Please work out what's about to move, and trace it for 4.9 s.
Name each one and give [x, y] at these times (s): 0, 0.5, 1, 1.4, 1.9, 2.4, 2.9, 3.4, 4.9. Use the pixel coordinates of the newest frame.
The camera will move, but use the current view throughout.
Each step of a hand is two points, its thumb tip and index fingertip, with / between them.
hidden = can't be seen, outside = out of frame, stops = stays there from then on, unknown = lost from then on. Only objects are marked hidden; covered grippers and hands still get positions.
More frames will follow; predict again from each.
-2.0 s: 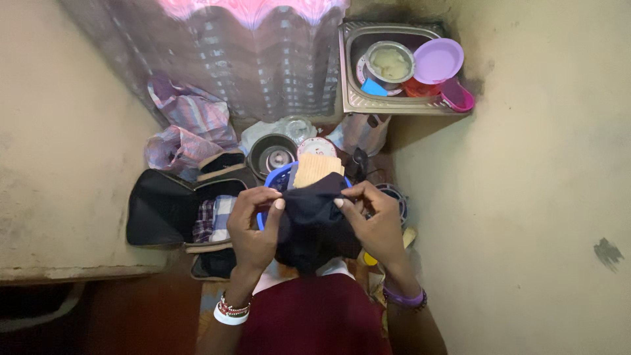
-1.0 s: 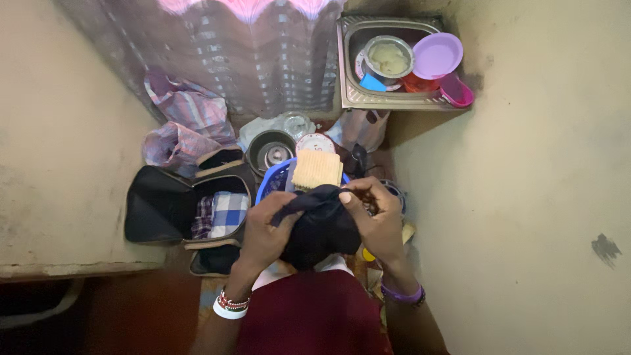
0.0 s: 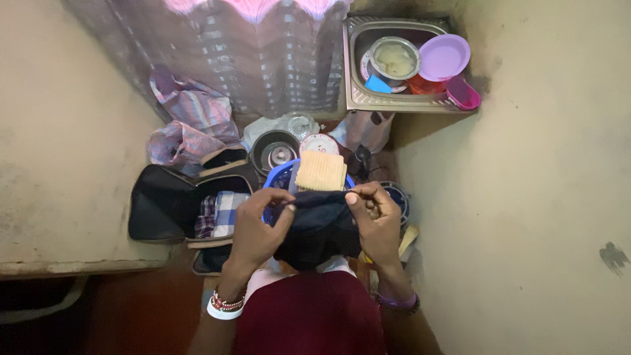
dark navy shirt: [317, 229] [316, 225] [312, 230] [316, 217] [322, 224] [322, 223] [308, 219] [306, 224] [315, 220]
left hand: [292, 205]/[290, 197] [308, 202]/[304, 207] [307, 211]/[305, 220] [303, 217]/[294, 190] [281, 209]/[281, 200] [304, 214]/[305, 199] [292, 203]/[298, 210] [293, 212]/[299, 217] [321, 232]/[288, 197]
right hand: [350, 196]/[351, 197] [329, 212]/[333, 202] [319, 235]/[328, 229] [337, 209]/[339, 206] [367, 204]/[370, 200] [337, 202]/[341, 200] [300, 230]/[302, 222] [315, 231]/[313, 210] [338, 209]/[344, 201]

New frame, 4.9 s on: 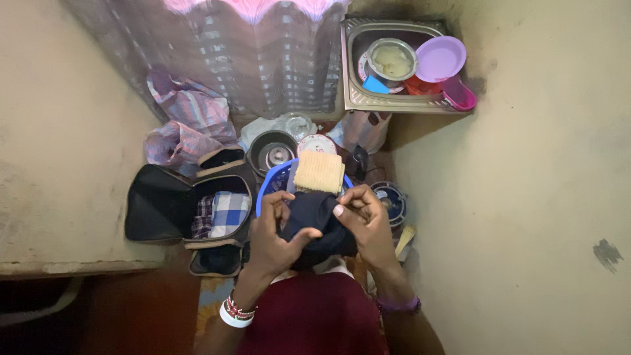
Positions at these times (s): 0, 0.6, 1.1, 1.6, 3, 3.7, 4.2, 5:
dark navy shirt: [315, 221] [307, 232] [307, 227] [313, 223] [318, 218] [327, 222] [315, 229] [320, 231]
left hand: [321, 233]/[288, 197] [290, 208]/[295, 228] [294, 217]/[308, 211] [304, 231]/[311, 205] [312, 230]/[306, 202] [317, 224]/[308, 198] [303, 210]/[308, 212] [292, 208]/[293, 214]
right hand: [338, 209]/[344, 201] [320, 220]/[318, 214] [322, 232]/[317, 216] [322, 229]/[330, 220] [327, 214]/[331, 211] [359, 204]/[368, 199] [335, 214]/[331, 202] [362, 208]/[358, 207]

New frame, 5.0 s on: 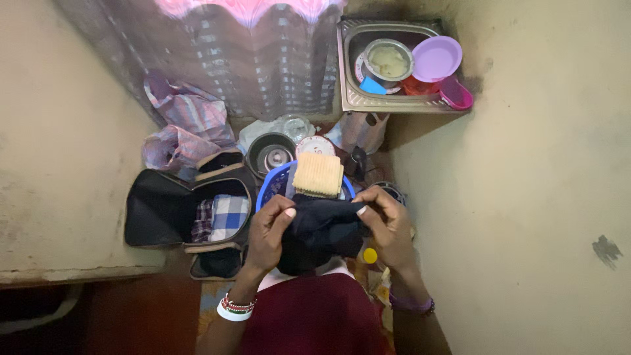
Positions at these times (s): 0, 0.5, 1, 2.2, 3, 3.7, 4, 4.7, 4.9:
left hand: [291, 210]/[292, 216] [308, 219]/[309, 233] [288, 207]/[294, 227] [283, 200]/[290, 221] [312, 224]/[302, 211] [306, 222]/[320, 204] [303, 214]/[300, 203] [319, 231]/[314, 214] [312, 232]/[308, 218]
right hand: [360, 208]/[357, 208] [340, 208]/[343, 195] [344, 219]/[337, 215] [322, 226]/[328, 216] [348, 209]/[349, 208] [328, 235]/[334, 226] [331, 230]/[341, 220] [339, 223]/[344, 215] [341, 226]/[344, 220]

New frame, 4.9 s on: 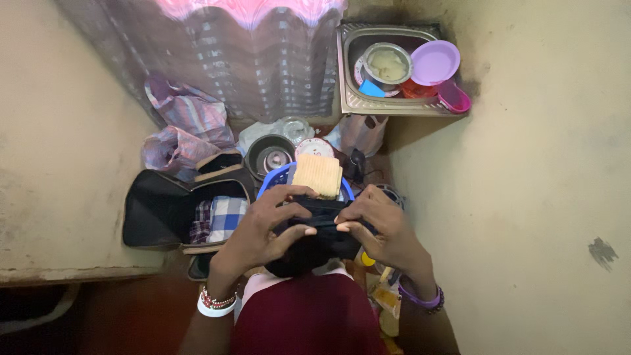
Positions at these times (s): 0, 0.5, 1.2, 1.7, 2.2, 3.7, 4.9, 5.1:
dark navy shirt: [314, 239] [309, 238] [313, 227] [311, 232] [313, 234] [312, 213] [312, 223] [314, 216]
left hand: [311, 233]/[306, 219] [305, 223]/[306, 210] [288, 207]/[293, 225] [298, 206]/[288, 226] [289, 205]/[273, 231] [275, 213]/[268, 234] [286, 211]/[291, 211] [284, 213]/[286, 224]
right hand: [339, 227]/[343, 221] [332, 248]/[328, 207] [345, 208]/[325, 208] [331, 210]/[330, 206] [342, 204]/[328, 210] [343, 186]/[332, 201] [357, 194]/[331, 195] [370, 191]/[349, 211]

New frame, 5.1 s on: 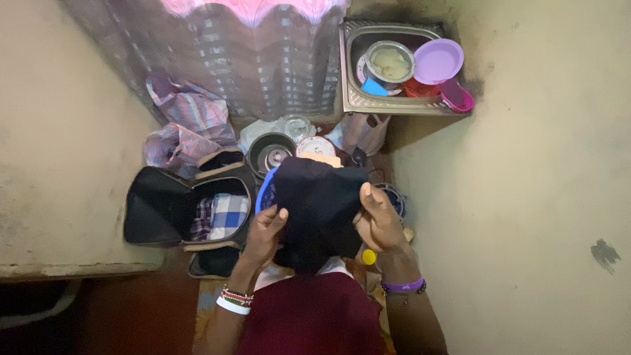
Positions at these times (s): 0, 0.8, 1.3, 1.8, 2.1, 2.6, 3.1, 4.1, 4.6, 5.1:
dark navy shirt: [315, 213] [296, 215] [322, 212] [299, 212] [295, 203] [287, 203] [309, 199] [295, 188] [322, 212] [323, 200]
left hand: [285, 210]/[287, 220] [231, 175]/[248, 173] [293, 214]/[292, 223] [278, 188]/[281, 193] [250, 183]/[260, 186] [251, 183]/[258, 199] [277, 193]/[248, 160] [250, 169]/[250, 188] [290, 188]/[278, 171] [313, 222]/[314, 204]
right hand: [371, 188]/[350, 207] [346, 213]/[348, 228] [359, 189]/[338, 182] [318, 216]/[323, 219] [338, 200]/[330, 184] [308, 218]/[319, 210] [366, 181]/[360, 185] [333, 211]/[333, 194] [355, 197]/[346, 168] [337, 218]/[347, 162]

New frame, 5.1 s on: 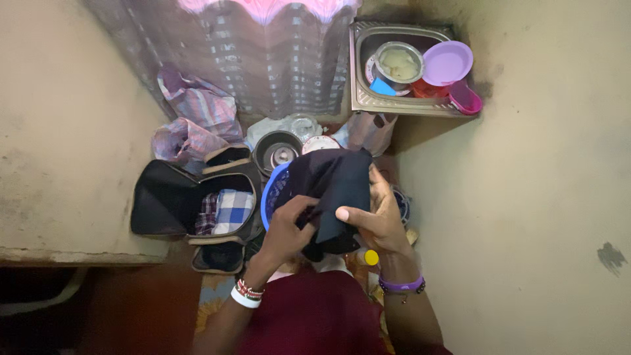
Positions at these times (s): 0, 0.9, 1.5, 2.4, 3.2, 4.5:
dark navy shirt: [327, 197] [312, 209] [305, 206] [304, 212] [309, 216] [311, 222]
left hand: [317, 219]/[318, 201] [251, 207]/[246, 197] [198, 180]/[197, 188] [204, 191]/[193, 191] [300, 204]/[300, 199] [302, 213]/[295, 202]
right hand: [342, 214]/[352, 160] [417, 176]/[424, 163] [401, 175]/[414, 162] [407, 192]/[413, 184] [317, 206]/[321, 196] [315, 215]/[314, 209]

